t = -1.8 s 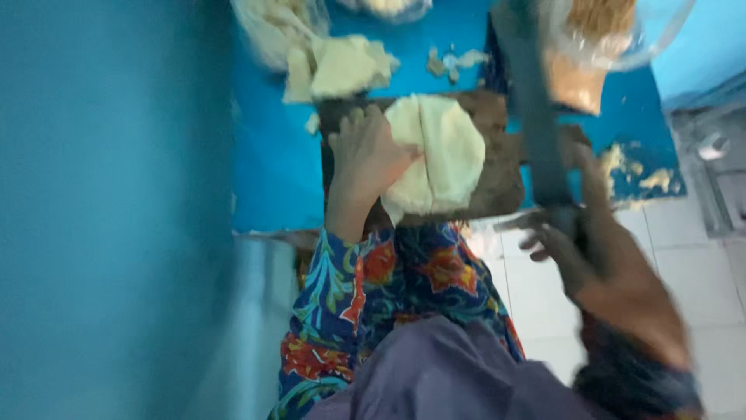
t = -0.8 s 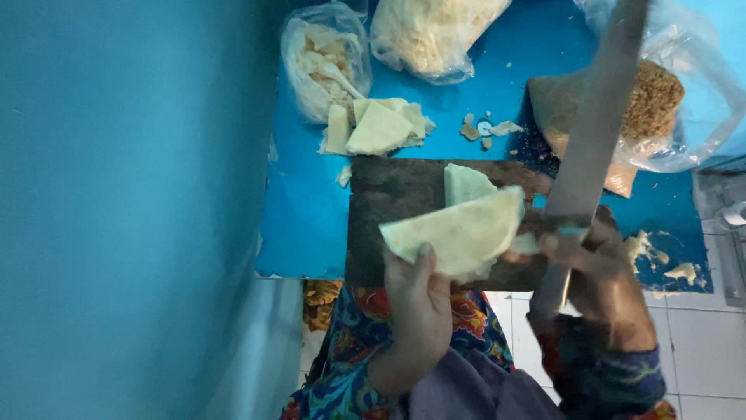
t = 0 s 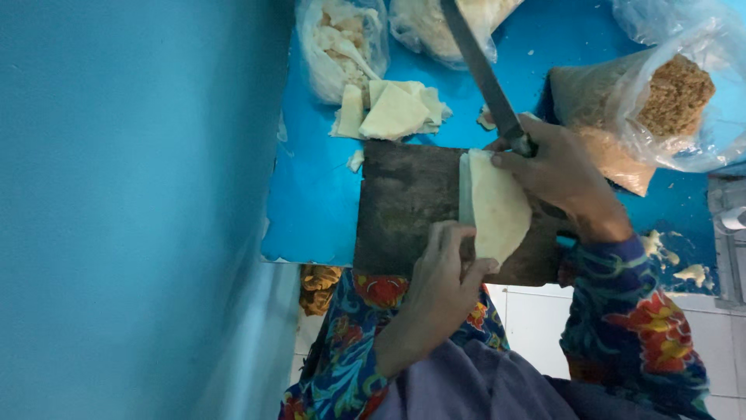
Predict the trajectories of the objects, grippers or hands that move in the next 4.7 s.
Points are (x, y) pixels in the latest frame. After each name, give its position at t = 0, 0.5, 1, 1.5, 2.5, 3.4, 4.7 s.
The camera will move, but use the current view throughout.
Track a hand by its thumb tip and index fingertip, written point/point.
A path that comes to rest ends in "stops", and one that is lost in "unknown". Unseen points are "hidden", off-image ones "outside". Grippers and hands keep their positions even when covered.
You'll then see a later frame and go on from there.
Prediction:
large kitchen knife: (494, 96) (499, 132) (523, 126) (526, 207) (465, 247) (460, 238) (455, 229)
stack of pale pastry wrappers: (497, 209) (490, 211) (493, 203) (468, 211) stops
left hand: (494, 261)/(469, 233) (477, 221)/(454, 206) (501, 218)/(466, 182) (452, 214)/(453, 182) (462, 254)/(442, 206) (456, 242)/(438, 200) (450, 235)/(438, 202)
right hand: (494, 158)/(489, 118) (506, 195)/(508, 165) (514, 197)/(512, 162) (527, 290)/(544, 226) (482, 360)/(489, 287) (481, 347)/(487, 276) (481, 340)/(483, 267)

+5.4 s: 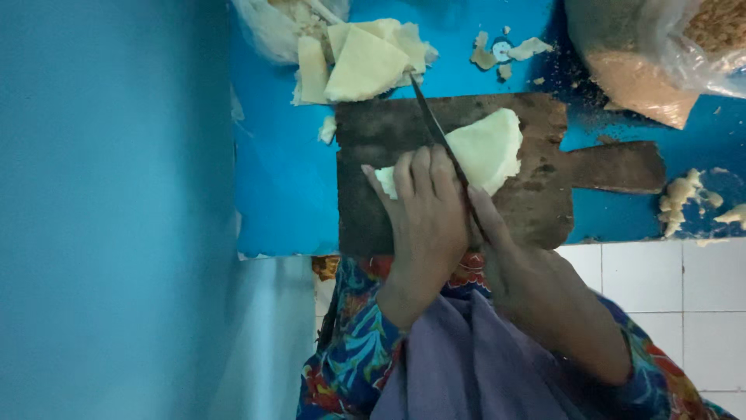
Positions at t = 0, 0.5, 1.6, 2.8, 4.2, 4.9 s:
large kitchen knife: (449, 154) (450, 161) (458, 185) (600, 275) outside outside
stack of pale pastry wrappers: (478, 153) (478, 144) (485, 157) (496, 162) (483, 180) (533, 178)
stack of pale pastry wrappers: hidden hidden hidden (445, 164) (407, 201) (373, 184)
left hand: (456, 185)/(437, 149) (452, 173)/(433, 142) (454, 180)/(436, 143) (467, 185)/(434, 135) (433, 206)/(411, 162) (374, 159)/(373, 133)
right hand: (482, 262)/(477, 178) (485, 271)/(485, 192) (492, 298)/(495, 223) (633, 362)/(663, 283) (495, 193)/(463, 129) (539, 182)/(528, 137)

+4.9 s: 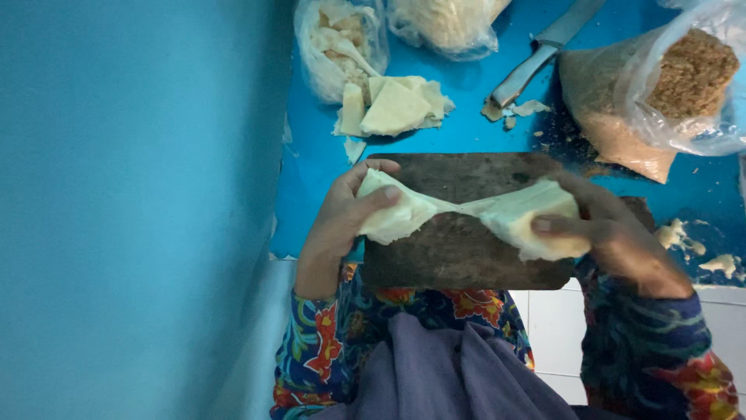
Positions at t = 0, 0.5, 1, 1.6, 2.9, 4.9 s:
dark wooden cutting board: (472, 222) (472, 222) (472, 222) (472, 222) (513, 172) outside
stack of pale pastry wrappers: (534, 218) (567, 234) (536, 284) (558, 305) (574, 254) (553, 288)
stack of pale pastry wrappers: (394, 209) (341, 181) (355, 142) (347, 149) stops
left hand: (394, 191)/(395, 170) (346, 158)/(332, 138) (342, 128)/(317, 112) (445, 237)/(413, 189) (429, 123)/(420, 109) outside
right hand: (539, 221)/(531, 183) (565, 237)/(565, 202) (541, 297)/(535, 255) (563, 313)/(569, 280) (570, 277)/(601, 221) (559, 306)/(572, 273)

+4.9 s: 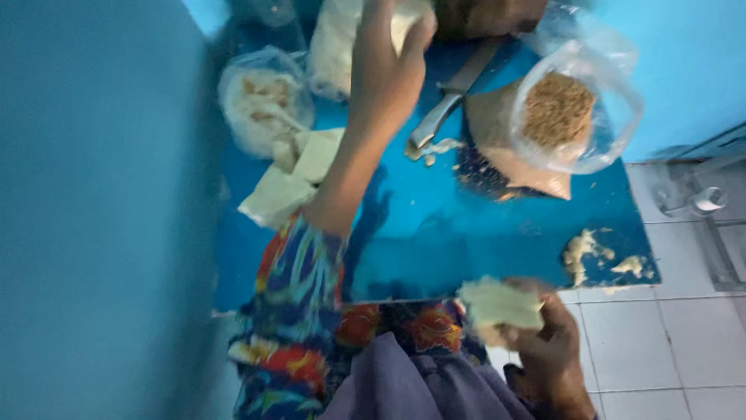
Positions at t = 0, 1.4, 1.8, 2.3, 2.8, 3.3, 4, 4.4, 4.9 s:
stack of pale pastry wrappers: (501, 308) (387, 327) (413, 276) (417, 264) (400, 265) (403, 273) (405, 280) (408, 282) (314, 249)
thin triangular pastry wrapper: hidden hidden hidden hidden hidden hidden hidden (435, 275) (492, 231)
left hand: (422, 29)/outside (338, 257)/(387, 210) (349, 252)/(408, 217) (369, 260)/(403, 235) (395, 270)/(393, 253) (419, 280)/(389, 251) (417, 287)/(391, 254) (417, 290)/(391, 255) (324, 253)/(272, 234)
right hand: (508, 325)/(516, 290) (409, 306)/(420, 284) (415, 310)/(421, 285) (432, 255)/(436, 221) (429, 272)/(429, 261) (440, 267)/(434, 267) (443, 276)/(436, 279) (446, 281)/(447, 276) (496, 253)/(496, 249)

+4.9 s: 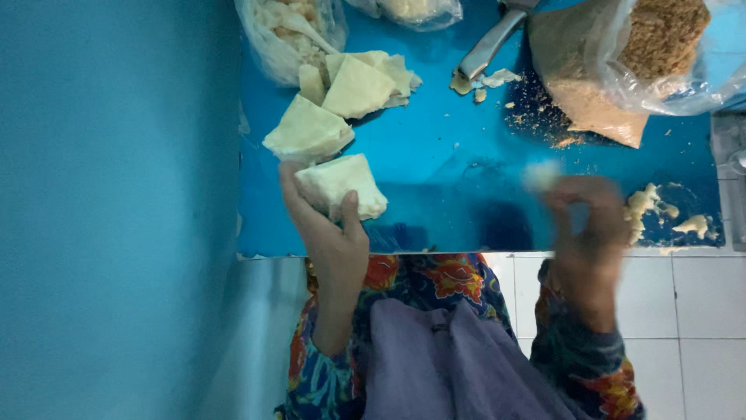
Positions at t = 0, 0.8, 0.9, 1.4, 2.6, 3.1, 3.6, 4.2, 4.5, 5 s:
thin triangular pastry wrapper: (541, 176) (475, 198) (472, 198) (464, 213) (472, 210) (472, 209) (467, 208) (467, 210) (458, 212) (461, 211)
left hand: (352, 193)/(295, 170) (449, 210)/(445, 203) (452, 219)/(448, 212) (444, 249)/(445, 234) (452, 256)/(458, 232) (453, 252)/(458, 230) (444, 240)/(443, 217) (443, 229)/(434, 211) (443, 227)/(436, 209) (439, 223)/(435, 218)
right hand: (544, 201)/(545, 196) (510, 212)/(502, 196) (508, 217)/(496, 204) (555, 251)/(536, 225) (512, 216)/(473, 197) (503, 208)/(485, 181) (684, 66)/(690, 37) (667, 45)/(701, 15) (469, 207)/(474, 179) (489, 226)/(475, 185)

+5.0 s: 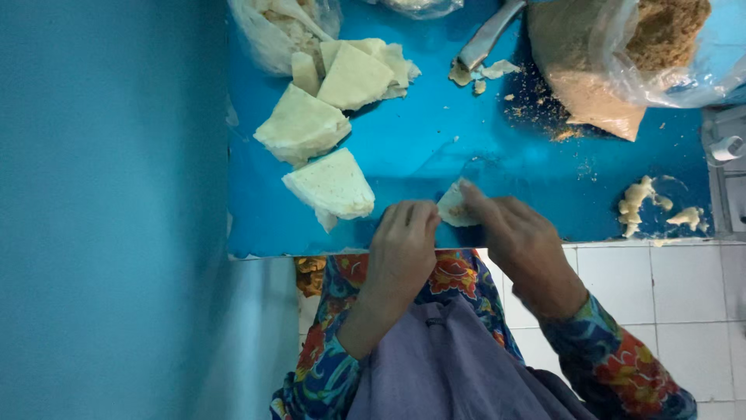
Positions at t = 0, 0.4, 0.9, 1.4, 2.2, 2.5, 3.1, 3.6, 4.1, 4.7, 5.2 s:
thin triangular pastry wrapper: (458, 205) (466, 206) (465, 202) (462, 197) (459, 192) (460, 192) (462, 206) (491, 195) (521, 211) hidden hidden
thin triangular pastry wrapper: hidden hidden hidden hidden hidden hidden hidden hidden (339, 168) (442, 135) (463, 214)
left hand: (436, 218)/(432, 213) (440, 225)/(442, 212) (448, 231)/(456, 215) (451, 223)/(456, 211) (454, 207)/(449, 201) (446, 212)/(450, 197) (462, 246)/(449, 206) (364, 209)/(351, 173) (330, 190)/(307, 162) (332, 187)/(312, 168) (429, 237)/(438, 226)
right hand: (486, 221)/(473, 179) (497, 211)/(501, 163) (490, 215)/(486, 163) (474, 227)/(466, 174) (468, 209)/(466, 149) (470, 208)/(472, 155) (488, 231)/(479, 193) (512, 201)/(507, 157) (354, 185)/(348, 127) (458, 133)/(466, 89) (511, 221)/(504, 190)

